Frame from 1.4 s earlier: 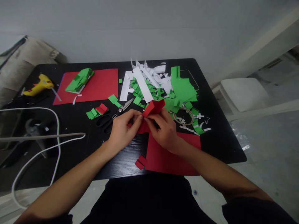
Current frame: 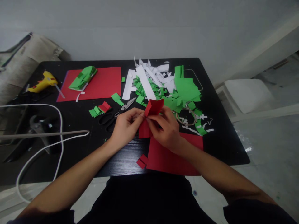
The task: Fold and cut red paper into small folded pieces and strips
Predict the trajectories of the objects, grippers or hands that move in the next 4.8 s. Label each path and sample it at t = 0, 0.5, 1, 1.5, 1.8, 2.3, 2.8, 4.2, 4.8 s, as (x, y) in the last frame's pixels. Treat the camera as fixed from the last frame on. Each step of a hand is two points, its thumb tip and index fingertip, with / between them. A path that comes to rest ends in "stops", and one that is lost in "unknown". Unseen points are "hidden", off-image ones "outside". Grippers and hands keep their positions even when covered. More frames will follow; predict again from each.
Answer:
folded red paper piece: (149, 114) (146, 112) (143, 117) (146, 119) (146, 120) (147, 120) (149, 120) (145, 120) (145, 122)
left hand: (145, 114)/(147, 117) (145, 117)/(142, 112) (140, 113)/(141, 108) (140, 115)/(142, 114) (141, 115)/(139, 116) (142, 117)/(139, 118) (143, 117)/(142, 119) (140, 116)/(144, 113) (140, 117)/(145, 113)
right hand: (150, 119)/(146, 118) (150, 120)/(143, 115) (150, 120)/(153, 107) (146, 117)/(145, 113) (146, 116)/(147, 112) (146, 117)/(147, 113) (147, 115)/(148, 111) (146, 119)/(146, 112) (148, 119)/(146, 112)

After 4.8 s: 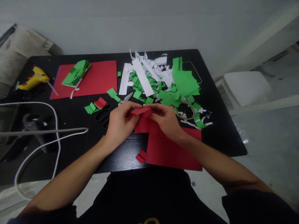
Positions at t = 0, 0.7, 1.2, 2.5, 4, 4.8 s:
left hand: (137, 113)/(142, 108) (140, 113)/(143, 109) (139, 117)/(143, 109) (140, 112)/(139, 105) (144, 109)/(142, 107) (144, 112)/(142, 106)
right hand: (146, 114)/(143, 107) (145, 112)/(146, 105) (146, 113)/(150, 103) (143, 112)/(143, 108) (149, 110)/(146, 105) (146, 111)/(148, 106)

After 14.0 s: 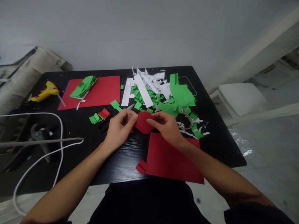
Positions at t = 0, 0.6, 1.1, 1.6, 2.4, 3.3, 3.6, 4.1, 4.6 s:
left hand: (137, 116)/(137, 118) (139, 116)/(137, 118) (139, 116)/(138, 118) (139, 116)/(138, 118) (139, 116)/(138, 117) (140, 119)/(137, 116) (139, 119)/(137, 118) (137, 118)/(139, 119) (142, 122)/(139, 120)
right hand: (146, 120)/(148, 118) (146, 120)/(149, 117) (147, 119)/(149, 117) (146, 120)/(148, 118) (146, 120)/(148, 118) (150, 117)/(150, 113) (150, 118)/(148, 113) (154, 118)/(147, 117) (148, 119)/(149, 117)

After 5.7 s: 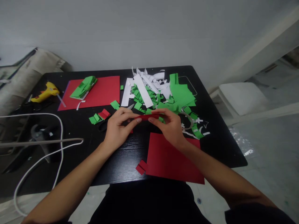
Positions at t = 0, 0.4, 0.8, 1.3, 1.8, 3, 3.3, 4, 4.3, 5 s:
left hand: (141, 119)/(141, 117) (138, 120)/(143, 115) (143, 126)/(141, 116) (144, 126)/(140, 121) (142, 119)/(131, 115) (144, 121)/(140, 114) (143, 121)/(140, 114) (142, 121)/(141, 119) (140, 118)/(140, 117) (138, 118)/(140, 119)
right hand: (149, 118)/(152, 112) (145, 124)/(148, 115) (144, 126)/(147, 117) (145, 127)/(147, 118) (147, 120)/(157, 116) (148, 119)/(147, 112) (148, 119)/(147, 112) (148, 120)/(148, 116) (149, 118)/(148, 117) (151, 118)/(147, 117)

